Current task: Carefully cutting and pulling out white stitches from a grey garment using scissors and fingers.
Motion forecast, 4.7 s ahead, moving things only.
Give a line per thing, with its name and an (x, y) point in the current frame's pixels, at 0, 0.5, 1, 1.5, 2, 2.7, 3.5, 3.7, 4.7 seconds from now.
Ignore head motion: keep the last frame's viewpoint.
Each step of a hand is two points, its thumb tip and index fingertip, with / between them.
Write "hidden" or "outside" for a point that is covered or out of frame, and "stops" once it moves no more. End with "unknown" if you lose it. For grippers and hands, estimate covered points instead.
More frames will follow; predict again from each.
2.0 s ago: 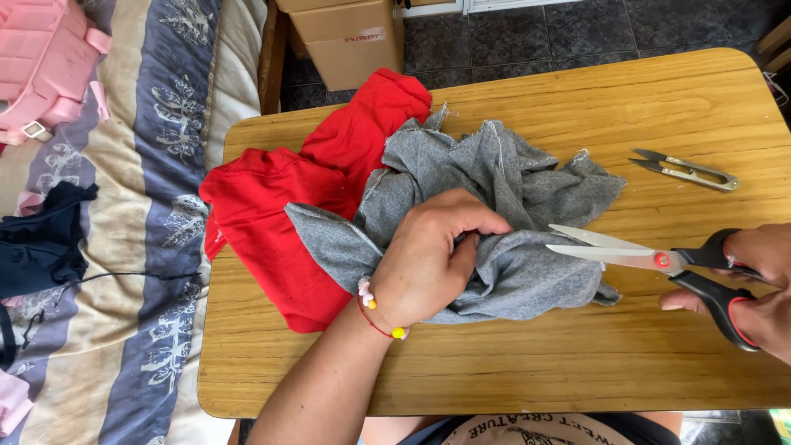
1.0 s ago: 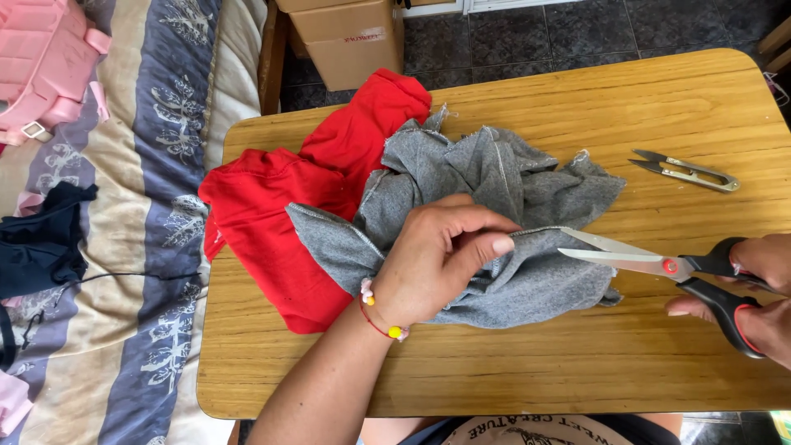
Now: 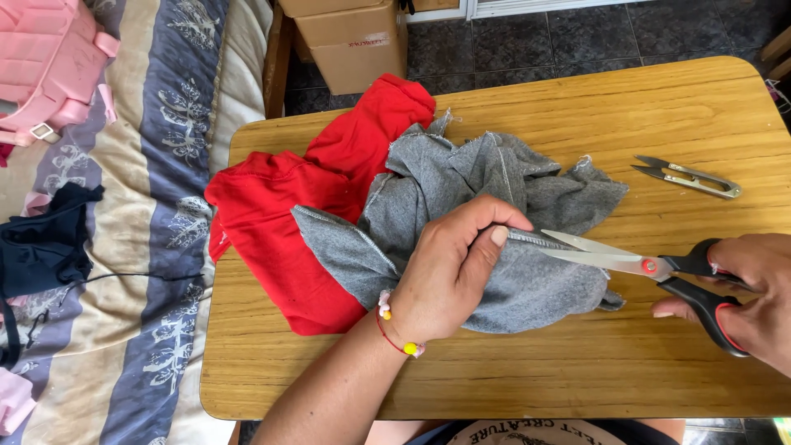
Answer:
grey garment with white stitching: (509, 253) (481, 258) (467, 239) (474, 237) (482, 245) (483, 243) (483, 246) (484, 251) (485, 254)
large scissors with black and red handles: (649, 266) (590, 235) (534, 207) (537, 217) (530, 219) (538, 218) stops
left hand: (506, 236)/(523, 235) (497, 226)/(499, 226) (471, 209)/(467, 202) (475, 218)/(476, 209) (490, 234)/(491, 217) (483, 227)/(487, 212) (491, 228)/(495, 213) (496, 237)/(503, 222) (497, 236)/(501, 227)
right hand: (652, 314)/(731, 297) (601, 291)/(652, 266) (554, 255)/(593, 229) (556, 264)/(594, 225) (550, 265)/(592, 225) (553, 263)/(596, 225) (554, 264)/(595, 227) (552, 269)/(588, 226) (559, 258)/(602, 226)

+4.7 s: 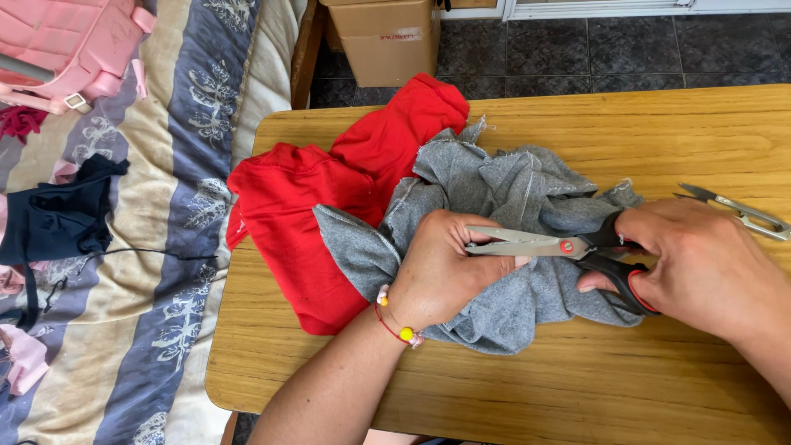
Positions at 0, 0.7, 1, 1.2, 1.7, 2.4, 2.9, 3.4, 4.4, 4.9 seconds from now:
grey garment with white stitching: (512, 277) (510, 272) (510, 270) (508, 265) (511, 268) (509, 269) (512, 275) (509, 270) (536, 249) (535, 251)
large scissors with black and red handles: (567, 247) (572, 246) (572, 243) (578, 240) (573, 241) (575, 244) (574, 245) (610, 217) (754, 143) (781, 139)
left hand: (526, 260)/(532, 251) (513, 257)/(521, 237) (517, 257)/(519, 242) (517, 247)/(521, 230) (519, 250)/(524, 235) (516, 252)/(523, 235) (520, 258)/(529, 239) (528, 248)/(527, 244) (510, 259)/(513, 255) (513, 264)/(525, 263)
right hand: (587, 287)/(637, 258) (589, 291)/(634, 247) (587, 285)/(651, 257) (591, 282)/(654, 256) (587, 288)/(643, 256) (589, 294)/(643, 258) (590, 289)/(640, 250) (603, 275)/(645, 248) (640, 246)/(649, 229) (654, 249)/(668, 230)

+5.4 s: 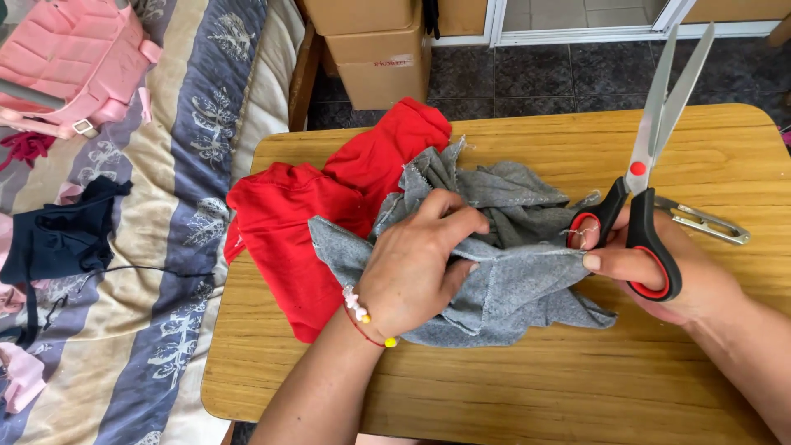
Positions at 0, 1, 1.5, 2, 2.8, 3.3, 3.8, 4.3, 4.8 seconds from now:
grey garment with white stitching: (494, 253) (495, 257) (507, 278) (519, 273) (485, 222) stops
large scissors with black and red handles: (638, 169) (613, 183) (601, 190) (589, 196) (587, 209) (587, 213) (598, 205) (593, 218) (608, 222)
left hand: (466, 267)/(485, 227) (485, 228)/(489, 244) (515, 259)/(526, 251) (514, 256)/(523, 265) (539, 262)/(529, 278) (542, 282)/(540, 278) (554, 291)/(540, 279) (544, 275)/(538, 276) (547, 287)/(548, 271)
right hand: (588, 261)/(593, 253) (579, 269)/(582, 256) (571, 276)/(572, 264) (564, 267)/(565, 252) (544, 280)/(551, 264) (551, 288)/(557, 271) stops

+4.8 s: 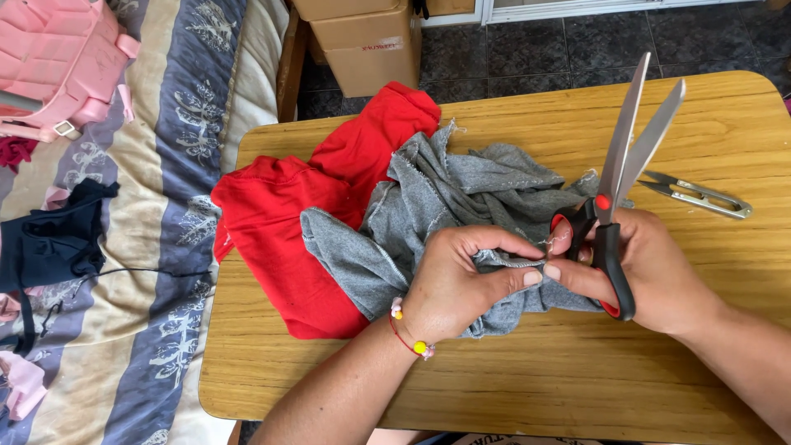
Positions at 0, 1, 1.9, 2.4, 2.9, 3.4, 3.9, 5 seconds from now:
grey garment with white stitching: (473, 213) (477, 206) (488, 266) (490, 262) (490, 268) (490, 266) (492, 271) (486, 265)
large scissors with black and red handles: (603, 203) (594, 201) (560, 241) (562, 237) (561, 239) (558, 239) (553, 243) (561, 234)
left hand: (542, 274)/(542, 257) (530, 262)/(522, 256) (502, 244)/(503, 230) (493, 246)/(497, 230) (494, 250)/(499, 233) (500, 247)/(503, 235) (501, 258)/(505, 241) (496, 241)/(497, 235)
right hand: (547, 270)/(554, 257) (551, 270)/(557, 254) (577, 292)/(613, 243) (575, 282)/(631, 250) (573, 282)/(613, 248) (573, 279)/(621, 250) (570, 284)/(601, 248) (573, 270)/(634, 248)

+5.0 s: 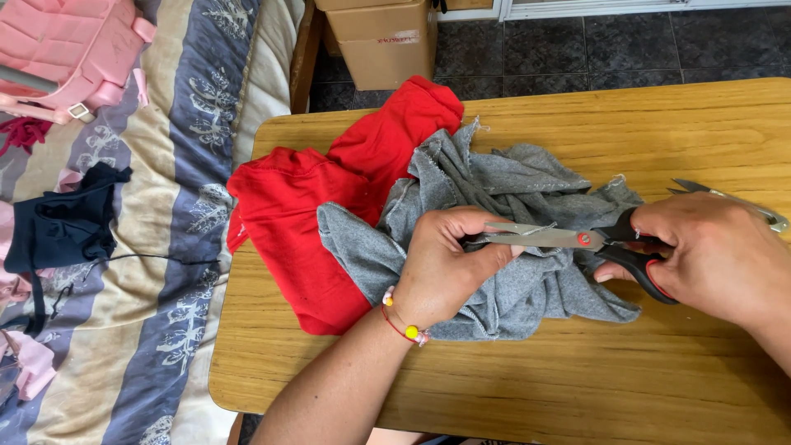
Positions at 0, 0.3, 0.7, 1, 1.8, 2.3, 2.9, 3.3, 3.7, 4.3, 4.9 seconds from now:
grey garment with white stitching: (510, 269) (515, 277) (512, 273) (511, 274) (520, 262) (528, 285) (514, 271) (513, 272) (510, 269) (514, 277) (517, 281)
large scissors with black and red handles: (585, 240) (577, 248) (586, 239) (599, 226) (645, 176) (618, 192) (570, 249) (570, 248) (575, 243) (571, 250) (567, 253)
left hand: (523, 245)/(524, 239) (533, 262)/(540, 248) (529, 253)/(525, 246) (532, 254)/(532, 246) (515, 241)/(518, 248) (543, 264)/(550, 259) (518, 249)/(522, 241) (516, 257)/(522, 239) (522, 252)/(519, 236) (524, 264)/(526, 247) (530, 267)/(525, 259)
right hand: (597, 277)/(663, 258) (592, 284)/(636, 255) (602, 267)/(665, 256) (597, 287)/(604, 246) (589, 259)/(593, 248) (574, 272)/(577, 261) (586, 296)/(632, 256) (584, 296)/(632, 258) (589, 285)/(651, 260) (586, 291)/(633, 256) (582, 292)/(631, 257)

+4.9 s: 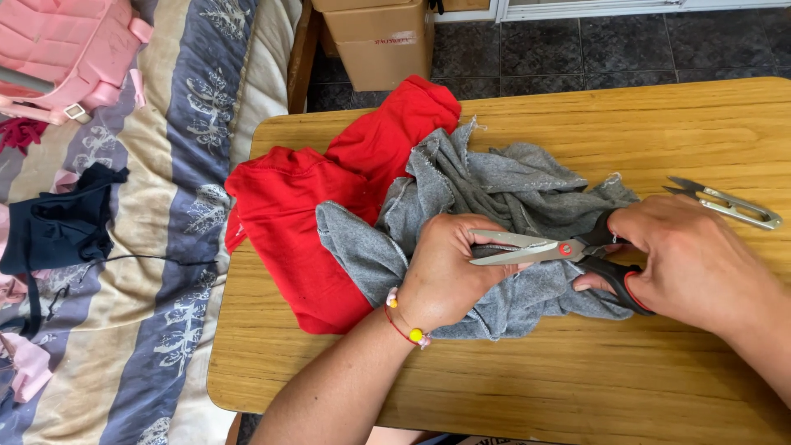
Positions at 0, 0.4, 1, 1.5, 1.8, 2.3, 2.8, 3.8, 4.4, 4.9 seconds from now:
grey garment with white stitching: (515, 277) (504, 265) (491, 244) (490, 245) (488, 243) (492, 244) (498, 254) (501, 258) (504, 262) (507, 266)
large scissors with black and red handles: (565, 250) (582, 229) (595, 220) (600, 218) (591, 223) (579, 232) (575, 237) (572, 238) (570, 242) (568, 243)
left hand: (529, 263)/(524, 255) (517, 241)/(508, 241) (458, 245)/(480, 222) (477, 215)/(486, 195) (482, 216)/(489, 204) (482, 210)/(487, 222) (500, 233)/(507, 221) (504, 242)/(510, 229) (504, 247)/(510, 230) (512, 251)/(515, 240)
right hand: (580, 288)/(628, 254) (589, 270)/(649, 250) (599, 264)/(661, 244) (602, 261)/(667, 242) (598, 264)/(661, 246) (591, 278)/(640, 257) (588, 283)/(631, 263) (586, 278)/(633, 255) (582, 287)/(631, 260) (582, 285)/(630, 256)

